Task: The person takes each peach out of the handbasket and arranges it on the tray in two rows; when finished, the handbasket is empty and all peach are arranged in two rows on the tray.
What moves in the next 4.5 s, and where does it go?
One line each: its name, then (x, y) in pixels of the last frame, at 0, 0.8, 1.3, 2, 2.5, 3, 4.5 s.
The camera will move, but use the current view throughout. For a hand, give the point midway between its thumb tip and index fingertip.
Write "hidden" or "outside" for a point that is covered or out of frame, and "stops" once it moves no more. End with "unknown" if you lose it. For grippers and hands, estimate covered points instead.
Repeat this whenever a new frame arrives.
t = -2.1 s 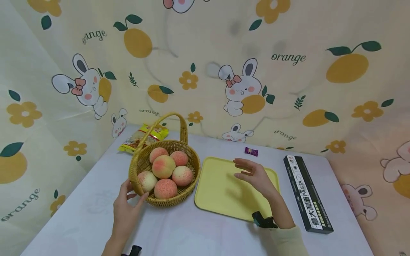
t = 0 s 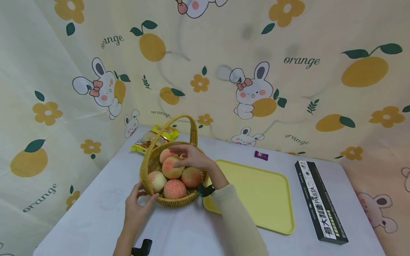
yellow peach with a red blush: (172, 168) (171, 168) (172, 168) (176, 163) (188, 157) (214, 151) (222, 167)
right hand: (174, 157) (171, 165) (172, 167) (177, 160) (190, 153) (216, 148) (226, 163)

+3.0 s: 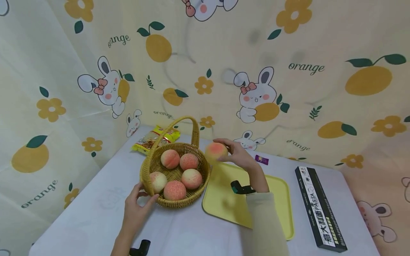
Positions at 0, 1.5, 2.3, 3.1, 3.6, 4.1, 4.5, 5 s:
yellow peach with a red blush: (217, 153) (223, 169) stops
right hand: (218, 150) (227, 166) (227, 164) (185, 147) (171, 148) (167, 150) (164, 160) (168, 166)

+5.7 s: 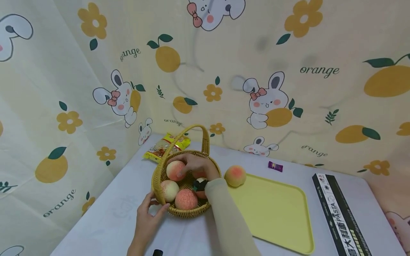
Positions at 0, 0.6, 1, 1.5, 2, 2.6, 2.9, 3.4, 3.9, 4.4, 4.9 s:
pink and cream peach: (177, 171) (185, 164) (208, 161) (246, 168) (262, 178) (263, 184) stops
right hand: (176, 170) (184, 162) (210, 157) (249, 165) (263, 173) (264, 177) stops

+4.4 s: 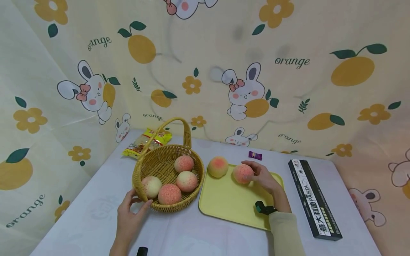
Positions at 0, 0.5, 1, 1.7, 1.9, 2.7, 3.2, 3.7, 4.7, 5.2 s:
pink peach: (184, 164) (184, 164) (184, 164) (184, 164) (184, 164) (180, 166) (179, 166) (176, 167) (176, 161) (191, 154)
right hand: (246, 169) (246, 169) (240, 155) (191, 154) (185, 155) (179, 159) (178, 162) (179, 164) (179, 158) (194, 151)

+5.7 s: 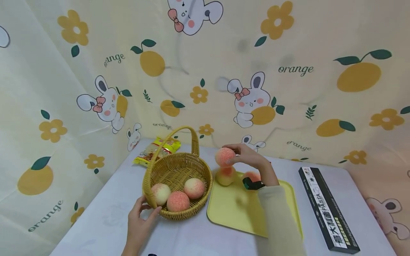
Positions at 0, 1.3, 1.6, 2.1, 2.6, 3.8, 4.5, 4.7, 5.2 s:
pink peach: (225, 157) (280, 181) (278, 184) (277, 188) (277, 188) hidden (277, 189) stops
right hand: (228, 155) (283, 178) (282, 182) (280, 185) (281, 185) (238, 164) (200, 172) (198, 175) (192, 180)

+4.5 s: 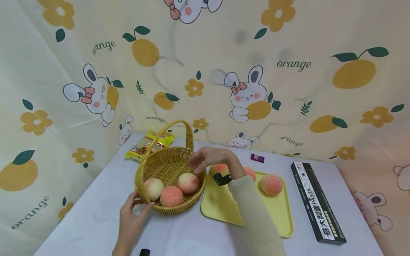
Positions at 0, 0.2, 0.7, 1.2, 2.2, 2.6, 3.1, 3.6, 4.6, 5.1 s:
pink and cream peach: (188, 183) (188, 183) (186, 182) (181, 179) (177, 178) (176, 178) (175, 176) (185, 169) (219, 183) (221, 195)
right hand: (195, 167) (193, 171) (187, 175) (181, 174) (177, 175) (177, 176) (177, 172) (186, 166) (222, 180) (223, 193)

